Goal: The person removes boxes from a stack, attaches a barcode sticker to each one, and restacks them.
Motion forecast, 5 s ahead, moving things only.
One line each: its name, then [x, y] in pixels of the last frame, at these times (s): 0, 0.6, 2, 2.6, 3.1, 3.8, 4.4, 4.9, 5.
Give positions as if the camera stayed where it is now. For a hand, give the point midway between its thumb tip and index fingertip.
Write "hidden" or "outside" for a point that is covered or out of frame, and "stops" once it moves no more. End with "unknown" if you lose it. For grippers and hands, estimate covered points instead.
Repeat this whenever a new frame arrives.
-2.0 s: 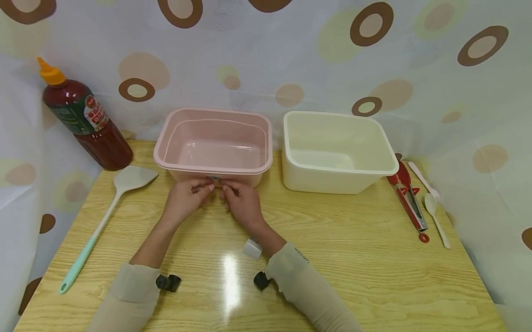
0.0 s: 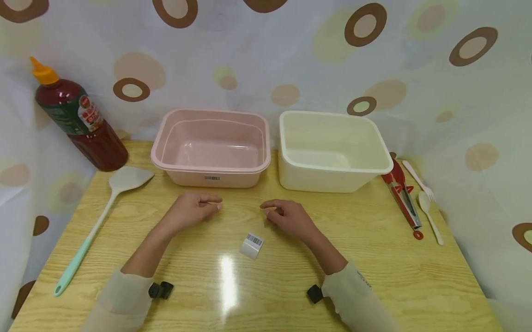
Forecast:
white barcode sticker: [254, 241] [254, 241] [252, 217] [262, 197] [256, 204] [253, 199] [256, 196] [261, 192] [262, 194]
white sticker backing paper: [251, 247] [251, 247] [249, 217] [263, 203] [259, 215] [254, 205] [257, 204] stops
left hand: [230, 202] [248, 240] [252, 217] [251, 189] [261, 203] [256, 208] [259, 208] [260, 201] [262, 202]
right hand: [269, 208] [274, 245] [269, 212] [273, 198] [266, 207] [269, 203] [271, 201] [274, 194] [274, 191]

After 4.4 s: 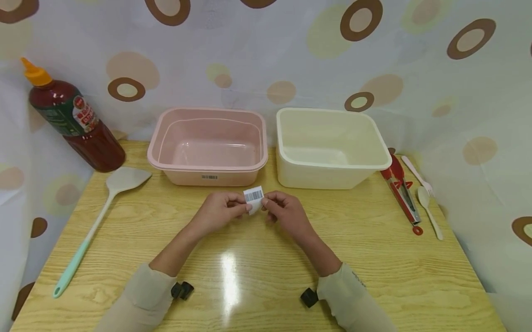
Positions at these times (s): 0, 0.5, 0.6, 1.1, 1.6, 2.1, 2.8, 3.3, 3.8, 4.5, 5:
white barcode sticker: [254, 195] [259, 191] [260, 192] [263, 193] [262, 195] [265, 194] [269, 195] [292, 182] [294, 182] [288, 183] [280, 186]
white sticker backing paper: [254, 203] [257, 201] [258, 202] [260, 203] [260, 205] [263, 206] [263, 206] [260, 214] [258, 228] stops
left hand: [257, 207] [258, 200] [259, 200] [263, 200] [265, 201] [265, 205] [264, 205] [261, 211] [258, 219] [276, 197] [284, 192]
right hand: [269, 200] [272, 192] [272, 189] [269, 195] [266, 198] [271, 198] [281, 192] [302, 181] [305, 181] [298, 183] [287, 192]

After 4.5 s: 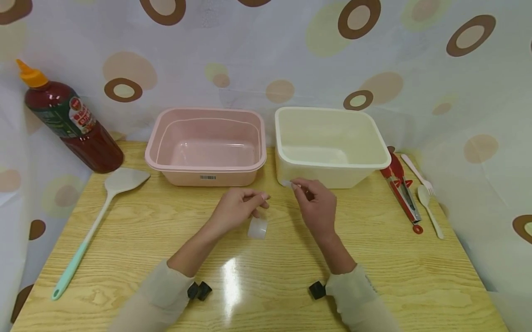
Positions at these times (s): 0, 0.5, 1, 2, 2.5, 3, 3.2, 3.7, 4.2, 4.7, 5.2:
white barcode sticker: [287, 183] [278, 186] [284, 191] [296, 190] [304, 188] [322, 186] [326, 183] [330, 180] stops
left hand: [275, 197] [283, 192] [287, 195] [295, 192] [304, 188] [319, 185] [324, 181] stops
right hand: [297, 183] [286, 192] [299, 184] [308, 190] [317, 190] [333, 185] [337, 183] [342, 180] stops

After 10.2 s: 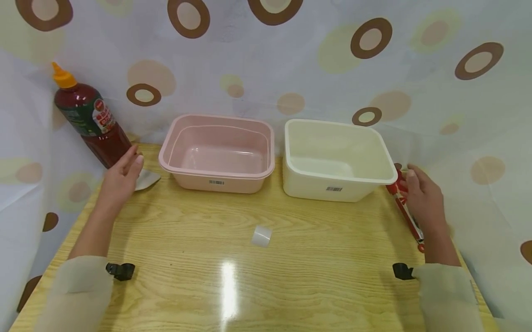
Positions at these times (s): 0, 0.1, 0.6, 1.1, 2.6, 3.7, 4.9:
cream plastic bin: [337, 160] [337, 160] [337, 160] [337, 160] [339, 155] [296, 110] [219, 117]
white barcode sticker: [334, 189] [334, 189] [334, 189] [334, 189] [335, 184] [294, 146] [220, 150]
left hand: [150, 150] [153, 150] [168, 144] [174, 143] [176, 145] [176, 145] [171, 145]
right hand: [408, 168] [407, 167] [400, 161] [391, 157] [393, 147] [359, 104] [291, 106]

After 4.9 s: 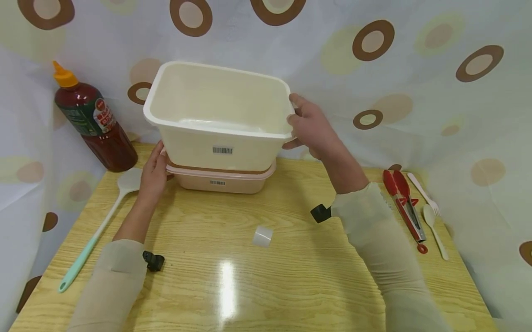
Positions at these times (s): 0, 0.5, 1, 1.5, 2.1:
cream plastic bin: [220, 117] [220, 123] [218, 130] [216, 137] [215, 141]
white barcode sticker: [222, 150] [220, 155] [219, 161] [217, 168] hidden
right hand: [293, 107] [289, 113] [285, 120] [281, 128] [279, 133]

